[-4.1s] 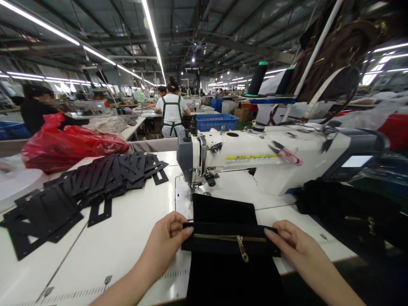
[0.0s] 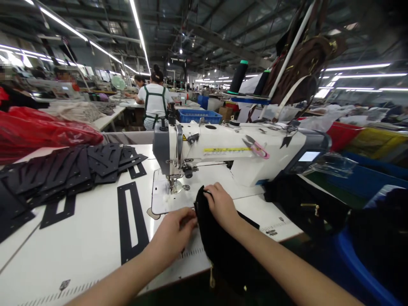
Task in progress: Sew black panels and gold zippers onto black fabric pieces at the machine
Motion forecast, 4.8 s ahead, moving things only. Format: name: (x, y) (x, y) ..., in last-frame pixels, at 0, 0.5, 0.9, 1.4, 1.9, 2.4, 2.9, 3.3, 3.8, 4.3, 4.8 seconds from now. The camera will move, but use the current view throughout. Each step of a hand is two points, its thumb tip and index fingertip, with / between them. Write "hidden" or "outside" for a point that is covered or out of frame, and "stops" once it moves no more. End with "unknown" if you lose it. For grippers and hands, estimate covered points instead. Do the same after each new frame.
black fabric piece with gold zipper: (223, 245) (213, 229) (208, 223) (206, 215) (206, 219) (205, 223) (203, 224) (201, 224) (201, 222) (202, 233) (205, 228)
black slotted rectangular panel: (132, 219) (132, 219) (132, 219) (132, 219) (132, 219) (132, 219) (132, 219) (132, 220) (133, 234) (135, 248) (181, 236)
left hand: (196, 223)/(203, 223) (188, 208)/(189, 211) (174, 206)/(177, 209) (195, 254)/(183, 200) (194, 248)/(183, 198) (192, 259)/(182, 197) (182, 261)/(189, 228) (152, 283)/(161, 231) unknown
right hand: (207, 194)/(204, 192) (209, 197)/(216, 197) (219, 192)/(218, 190) (213, 195)/(212, 179) (219, 198)/(216, 186) (217, 194)/(213, 184) (189, 219)/(182, 200) (187, 211)/(179, 196) (187, 213)/(174, 200) (187, 220)/(177, 200) (188, 222)/(175, 203)

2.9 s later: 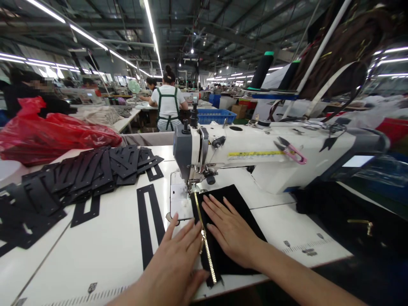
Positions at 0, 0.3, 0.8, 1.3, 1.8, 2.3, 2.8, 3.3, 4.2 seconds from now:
black fabric piece with gold zipper: (226, 234) (224, 233) (224, 232) (226, 244) (229, 239) (225, 226) (226, 223) (225, 226) (225, 228)
black slotted rectangular panel: (152, 223) (151, 223) (153, 238) (155, 252) (200, 242) (192, 238) (188, 231) (186, 235) (197, 233)
left hand: (205, 274)/(211, 236) (176, 295)/(183, 240) unknown
right hand: (209, 226)/(202, 205) (207, 218)/(198, 201) (208, 220)/(193, 205) (208, 227)/(197, 205) (209, 230)/(195, 208) (204, 229)/(193, 202) (203, 227)/(196, 200) (205, 228)/(196, 200) (210, 231)/(193, 209)

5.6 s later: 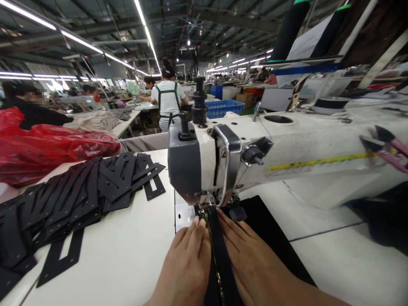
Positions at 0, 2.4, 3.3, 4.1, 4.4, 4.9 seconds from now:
black fabric piece with gold zipper: (252, 247) (257, 254) (246, 219) (234, 227) (239, 226) (241, 232)
black slotted rectangular panel: (217, 259) (219, 259) (211, 221) (209, 228) (214, 228) (209, 230)
left hand: (205, 250)/(212, 231) (205, 247)/(213, 241) (208, 233)/(211, 225) (200, 245)/(211, 235) (206, 244)/(215, 230) (193, 257)/(210, 238)
right hand: (228, 262)/(202, 227) outside/(216, 280) (224, 249)/(210, 247) (215, 214)/(210, 223) (215, 211)/(217, 220) (221, 231)/(212, 228)

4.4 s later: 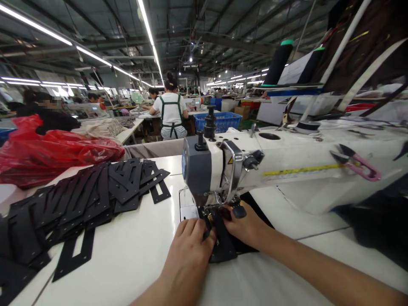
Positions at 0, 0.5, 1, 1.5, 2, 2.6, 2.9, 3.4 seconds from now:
black fabric piece with gold zipper: (241, 228) (243, 232) (248, 225) (243, 212) (244, 210) (244, 206) stops
black slotted rectangular panel: (218, 229) (214, 230) (216, 226) (212, 217) (215, 217) (212, 217) (213, 216) (209, 216)
left hand: (211, 243)/(219, 231) (200, 254)/(215, 237) (216, 260)/(220, 254) (211, 236)/(217, 233) (208, 233)/(215, 231) (209, 227)/(214, 224) (203, 227)/(211, 223) (206, 227)/(210, 225)
right hand: (219, 214)/(221, 223) (225, 231)/(216, 229) (235, 265)/(216, 258) (225, 239)/(216, 247) (223, 240)/(217, 241) (220, 232)/(218, 236) (225, 223)/(219, 227) (219, 223)/(211, 221)

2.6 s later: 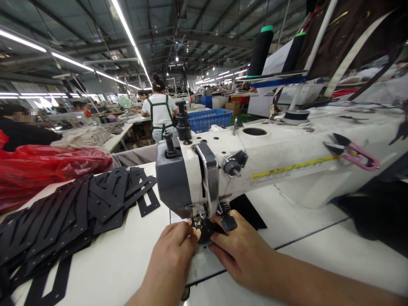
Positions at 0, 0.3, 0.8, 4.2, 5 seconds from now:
black fabric piece with gold zipper: (237, 211) (237, 211) (235, 212) (241, 245) (242, 250)
black slotted rectangular panel: (204, 228) (204, 227) (200, 227) (238, 227) (231, 220)
left hand: (200, 242)/(207, 236) (193, 243)/(203, 235) (196, 242)/(202, 237) outside/(293, 300) (204, 264)/(204, 248)
right hand: (214, 244)/(212, 248) (217, 235)/(211, 239) (212, 234)/(203, 233) unknown

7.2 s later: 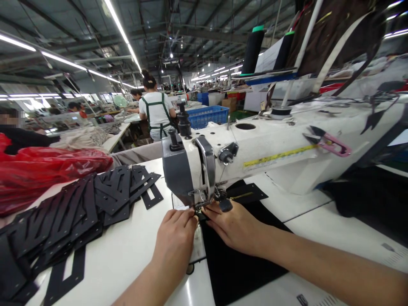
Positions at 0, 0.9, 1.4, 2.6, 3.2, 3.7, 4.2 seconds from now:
black fabric piece with gold zipper: (237, 225) (235, 226) (234, 224) (224, 265) (230, 267) (231, 261) (246, 254)
black slotted rectangular panel: (229, 200) (229, 199) (230, 198) (218, 260) (224, 235) (217, 229) (217, 263)
left hand: (194, 221)/(199, 222) (193, 219)/(197, 223) (193, 219)/(197, 223) (203, 266)/(210, 243) (215, 243)/(221, 236) (202, 229)/(209, 231) (204, 276)/(225, 263)
right hand: (210, 220)/(204, 217) (209, 214)/(202, 219) (208, 214)/(203, 220) (273, 283)/(244, 269) (259, 245)/(242, 237) (250, 289)/(229, 273) unknown

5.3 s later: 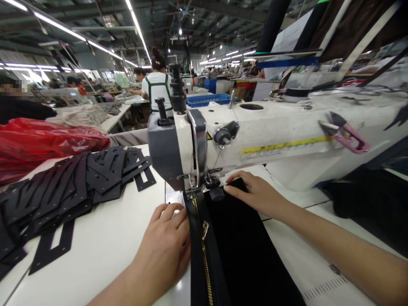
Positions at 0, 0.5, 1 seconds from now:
black fabric piece with gold zipper: (233, 251) (235, 243) (233, 245)
left hand: (188, 236)/(196, 235) (188, 230)/(193, 225) (190, 230)/(199, 218)
right hand: (231, 182)/(227, 183) (225, 191)/(221, 189) (206, 218)/(196, 203)

